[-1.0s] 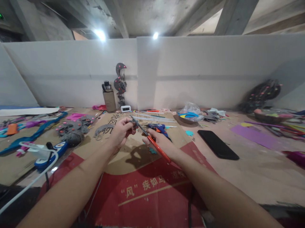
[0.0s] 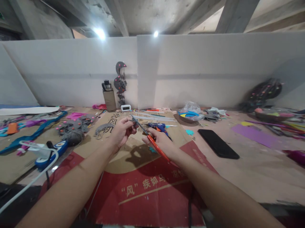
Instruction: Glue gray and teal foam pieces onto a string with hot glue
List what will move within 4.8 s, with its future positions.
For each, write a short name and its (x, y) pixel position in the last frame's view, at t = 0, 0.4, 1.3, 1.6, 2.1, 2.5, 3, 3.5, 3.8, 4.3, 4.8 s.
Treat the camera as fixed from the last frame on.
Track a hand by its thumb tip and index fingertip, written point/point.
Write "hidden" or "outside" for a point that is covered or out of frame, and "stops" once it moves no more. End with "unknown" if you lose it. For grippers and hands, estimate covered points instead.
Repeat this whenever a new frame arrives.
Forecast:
red and yellow scissors: (149, 136) (148, 135) (156, 126) (157, 126) (156, 127) (160, 125) (157, 126) (157, 126) (158, 126) (162, 124) (156, 127)
gray and teal foam piece: (135, 123) (135, 121) (136, 122) (144, 128) (146, 131) (142, 128) (145, 130) (147, 131) (146, 129) (142, 125) (136, 120)
left hand: (137, 122)/(132, 123) (137, 123)/(133, 123) (138, 123)/(134, 123) (145, 130)/(142, 130) (147, 134)/(143, 133) (143, 128)/(140, 128) (147, 133)/(144, 132) (148, 133)/(145, 131) (147, 131)/(146, 124) (142, 126)/(141, 122) (138, 121)/(135, 122)
right hand: (143, 140)/(145, 138) (143, 140)/(141, 134) (148, 130)/(150, 123) (149, 131)/(150, 122) (148, 131)/(149, 124) (151, 128)/(152, 123) (148, 131)/(151, 123) (149, 131)/(150, 125) (150, 130)/(152, 125) (153, 127)/(155, 120) (148, 133)/(150, 121)

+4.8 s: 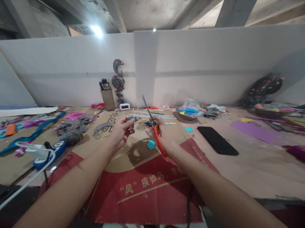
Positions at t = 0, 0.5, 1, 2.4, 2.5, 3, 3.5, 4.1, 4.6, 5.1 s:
red and yellow scissors: (154, 125) (149, 131) (149, 132) (148, 132) (148, 132) (156, 124) (157, 124) (156, 125) (161, 123) (157, 125)
gray and teal foam piece: (133, 119) (133, 117) (135, 119) (135, 119) (135, 120) (136, 122) (146, 129) (146, 126) (136, 121) (138, 122)
left hand: (136, 120)/(133, 120) (135, 120)/(132, 122) (137, 121)/(135, 121) (137, 122)/(136, 124) (137, 122)/(135, 124) (138, 123)/(138, 120) (141, 131)/(147, 128) (145, 130)/(144, 121) (137, 122)/(135, 118) (140, 124)/(137, 119)
right hand: (146, 131)/(148, 119) (144, 136)/(145, 124) (143, 137)/(145, 125) (143, 137)/(145, 126) (142, 137)/(144, 127) (149, 127)/(150, 120) (148, 128)/(147, 125) (147, 129)/(150, 120) (151, 126)/(153, 119) (149, 129)/(152, 120)

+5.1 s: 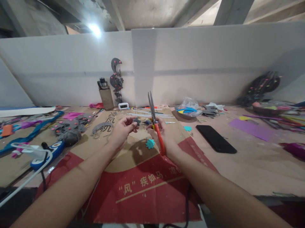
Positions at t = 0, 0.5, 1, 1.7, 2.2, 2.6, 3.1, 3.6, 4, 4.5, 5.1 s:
red and yellow scissors: (155, 124) (147, 132) (147, 134) (146, 130) (146, 129) stops
gray and teal foam piece: (137, 122) (131, 118) (131, 118) (131, 124) (131, 119) stops
left hand: (138, 123)/(136, 119) (132, 119)/(128, 117) (133, 120)/(129, 120) (131, 119)/(129, 118) (133, 121)/(130, 120) (133, 121)/(130, 119) (134, 122)/(131, 120) stops
right hand: (148, 128)/(150, 119) (142, 135)/(142, 126) (140, 137)/(142, 132) (143, 133)/(145, 123) (143, 133)/(146, 122) (144, 133)/(146, 121) (144, 132)/(147, 121) (144, 132)/(147, 121) (145, 132)/(147, 120) (146, 131)/(147, 120) (143, 133)/(146, 120)

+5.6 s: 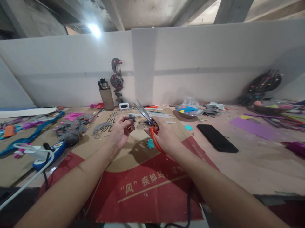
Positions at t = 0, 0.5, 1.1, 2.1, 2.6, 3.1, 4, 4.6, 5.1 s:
red and yellow scissors: (152, 124) (148, 129) (155, 125) (154, 125) (143, 158) (136, 168) stops
gray and teal foam piece: (132, 118) (132, 118) (133, 120) (124, 112) (114, 109) (134, 125) (137, 127) (134, 125) (140, 135)
teal foam flower: (151, 144) (151, 144) (151, 144) (151, 144) (151, 144) (153, 146) (153, 137) (172, 133) (172, 133)
left hand: (134, 121)/(130, 118) (134, 123)/(130, 118) (135, 123)/(133, 115) (129, 117)/(126, 109) (112, 106)/(116, 111) (133, 122)/(133, 127) (140, 128)/(138, 129) (135, 125)/(134, 123) (133, 125)/(133, 125)
right hand: (146, 129)/(149, 120) (143, 135)/(146, 122) (149, 126)/(152, 122) (148, 128)/(151, 122) (144, 166)/(141, 154) (144, 148)/(145, 148) (156, 135)/(152, 137) (173, 131)/(172, 131) (160, 123)/(158, 123)

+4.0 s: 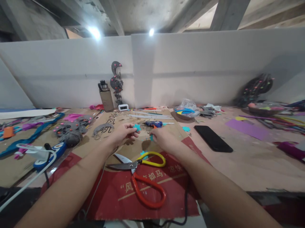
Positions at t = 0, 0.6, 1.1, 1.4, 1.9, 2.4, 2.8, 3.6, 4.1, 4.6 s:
gray and teal foam piece: (137, 128) (134, 125) (139, 136) stops
teal foam flower: (152, 137) (170, 133) stops
left hand: (139, 129)/(138, 130) (135, 126)/(134, 124) (133, 126)/(133, 126) (137, 124)/(136, 129) (146, 132)/(144, 133) (146, 135)/(143, 136) (147, 136)/(144, 138) (144, 129)/(145, 133) (148, 135)/(144, 136) (141, 126)/(140, 131)
right hand: (155, 136)/(151, 137) (171, 132)/(170, 132) (159, 124)/(157, 124) (151, 127)/(150, 130) (144, 131)/(144, 136) (146, 134)/(143, 130) (146, 135)/(143, 130) (146, 130)/(142, 131) (145, 135)/(142, 130) (149, 126)/(143, 127)

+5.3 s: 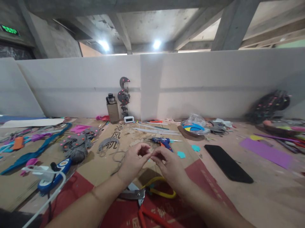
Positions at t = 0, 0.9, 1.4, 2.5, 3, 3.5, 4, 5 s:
gray string: (119, 156) (119, 156) (119, 156) (129, 154) (135, 157) (138, 151) (133, 154) (140, 151)
left hand: (153, 153)/(151, 149) (131, 133)/(135, 136) (117, 129)/(115, 136) (128, 155)/(124, 157) (137, 150)/(135, 147) (134, 149)/(133, 147) (129, 138)/(127, 139) (138, 146)/(138, 140)
right hand: (152, 155)/(153, 157) (150, 155)/(152, 163) (137, 171)/(136, 174) (137, 165)/(137, 167) (140, 157)/(141, 143) (146, 146)/(144, 150) (140, 162)/(143, 169) (144, 151)/(146, 150)

